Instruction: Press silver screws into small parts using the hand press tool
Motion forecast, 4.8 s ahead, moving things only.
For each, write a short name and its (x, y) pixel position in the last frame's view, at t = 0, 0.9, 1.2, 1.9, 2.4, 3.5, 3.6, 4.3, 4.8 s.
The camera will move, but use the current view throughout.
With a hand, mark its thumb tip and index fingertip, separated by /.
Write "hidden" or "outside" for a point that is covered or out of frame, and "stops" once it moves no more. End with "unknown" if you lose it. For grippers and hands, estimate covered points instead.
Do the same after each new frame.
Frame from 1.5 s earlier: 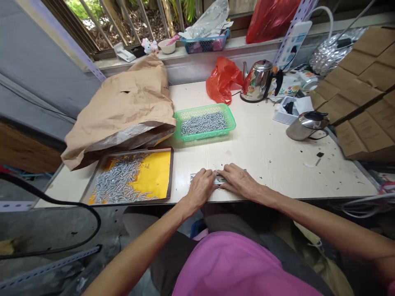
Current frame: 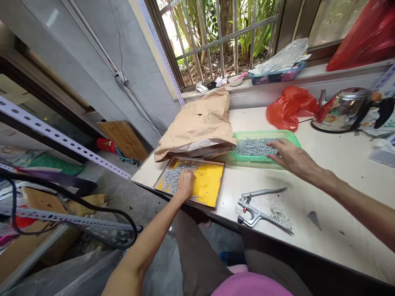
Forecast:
silver hand press pliers: (259, 209) (256, 202) (256, 202) (255, 202) (256, 203) (273, 205) (272, 204) (262, 201) (263, 203)
left hand: (193, 176)/(194, 178) (244, 205)/(243, 209) (247, 209)/(244, 211) (250, 212)/(242, 214) (250, 209)/(241, 214) (269, 211)/(270, 206) (269, 211)/(271, 206) (289, 231)/(290, 217) (301, 246)/(292, 225)
right hand: (268, 153)/(267, 146) (276, 217)/(274, 219) (277, 213)/(275, 216) (273, 221)/(266, 187) (272, 216)/(266, 193) (279, 215)/(282, 209) (279, 215)/(282, 207) (271, 187)/(269, 188) (241, 202)/(240, 206)

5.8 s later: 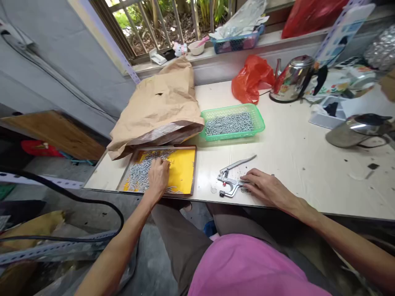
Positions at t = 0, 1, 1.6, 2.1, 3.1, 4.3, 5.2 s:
silver hand press pliers: (234, 178) (232, 178) (233, 177) (233, 179) (243, 179) (231, 183) (230, 179)
left hand: (170, 165)/(172, 168) (226, 186)/(220, 193) (226, 187)/(222, 194) (225, 188)/(220, 195) (244, 184)/(243, 179) (267, 210)/(261, 192) (163, 168)/(164, 171)
right hand: (246, 184)/(240, 181) (247, 184)/(244, 185) (249, 190)/(240, 163) (249, 186)/(242, 170) (251, 183)/(252, 181) (212, 180)/(210, 181) (245, 185)/(240, 184)

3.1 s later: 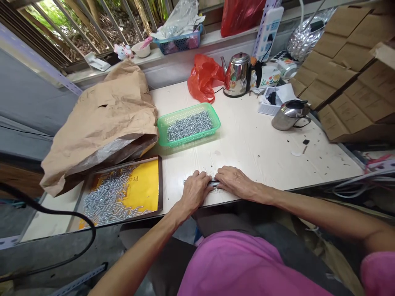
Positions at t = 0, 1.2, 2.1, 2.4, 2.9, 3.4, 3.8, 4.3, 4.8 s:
silver hand press pliers: (212, 182) (199, 190) (196, 186) (197, 185) (198, 185) (198, 185) (198, 186) (198, 188) (210, 186)
left hand: (212, 187)/(211, 182) (234, 208)/(227, 191) (127, 191)/(129, 194) (147, 187)/(149, 187) (190, 194)/(189, 200) (192, 197)/(188, 204) (192, 199)/(189, 206) (190, 199)/(188, 205) (211, 195)/(207, 176)
right hand: (218, 185)/(219, 182) (175, 194)/(175, 196) (211, 190)/(207, 189) (212, 189)/(212, 191) (214, 189)/(213, 191) (215, 190)/(213, 191) (216, 195)/(202, 166) (214, 190)/(205, 175) (218, 191)/(209, 173)

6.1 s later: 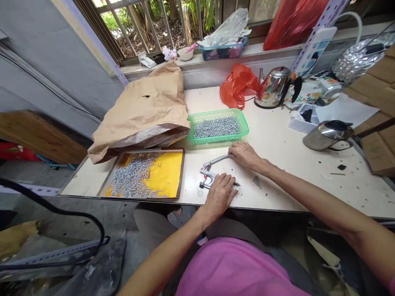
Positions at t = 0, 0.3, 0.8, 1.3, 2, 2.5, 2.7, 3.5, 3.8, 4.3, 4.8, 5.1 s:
silver hand press pliers: (215, 173) (215, 175) (210, 177) (209, 175) (224, 178) stops
left hand: (236, 190)/(238, 180) (239, 197)/(237, 185) (177, 181)/(180, 183) (147, 172)/(149, 174) (148, 171)/(147, 172) (203, 186)/(205, 187) (203, 188)/(205, 191) (221, 187)/(216, 192) stops
right hand: (229, 155)/(229, 157) (205, 183)/(208, 184) (202, 149)/(202, 151) (222, 176)/(220, 175) (242, 179)/(239, 183) (243, 179)/(239, 182) (243, 180)/(239, 182) (242, 179)/(239, 181) (241, 179)/(239, 181) (241, 179)/(237, 181) (239, 181)/(235, 176) (240, 183)/(225, 158)

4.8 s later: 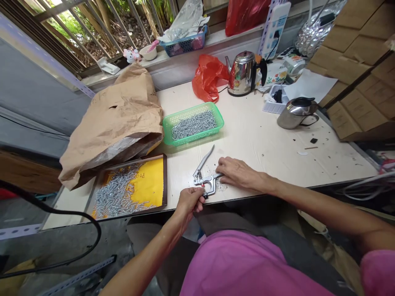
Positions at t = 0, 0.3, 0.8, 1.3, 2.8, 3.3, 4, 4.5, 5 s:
silver hand press pliers: (207, 176) (208, 176) (208, 175) (214, 171) (203, 179) (200, 184) (201, 178) (204, 178) (205, 178)
left hand: (206, 188)/(205, 192) (206, 189)/(205, 194) (206, 189)/(203, 196) (217, 178)/(213, 163) (233, 200)/(230, 187) (147, 184)/(153, 183) (133, 182)/(135, 185) (195, 185)/(194, 190) (198, 188)/(196, 194)
right hand: (222, 177)/(219, 172) (225, 178)/(207, 156) (223, 176)/(219, 163) (224, 178)/(219, 163) (191, 191)/(194, 192) (187, 124)/(186, 121) (215, 184)/(212, 185) (221, 180)/(219, 183) (222, 179)/(219, 183)

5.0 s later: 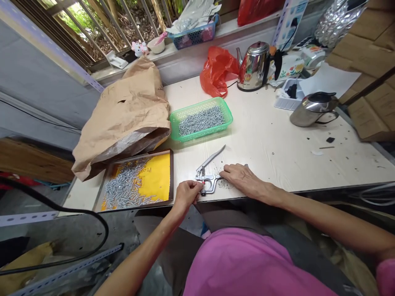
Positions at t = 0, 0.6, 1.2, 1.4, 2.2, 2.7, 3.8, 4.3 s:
silver hand press pliers: (211, 174) (211, 174) (211, 174) (211, 176) (220, 176) (212, 176) (211, 184) (207, 177)
left hand: (204, 184)/(203, 190) (205, 187)/(203, 194) (206, 187)/(201, 196) (204, 187)/(200, 198) (224, 178)/(220, 176) (229, 185)/(227, 173) (233, 189)/(238, 180) (178, 174)/(182, 173)
right hand: (230, 176)/(226, 180) (227, 183)/(216, 157) (226, 182)/(221, 162) (226, 179)/(224, 165) (225, 175)/(229, 174) (224, 163)/(222, 163) (191, 169)/(191, 172) (208, 136)/(206, 132)

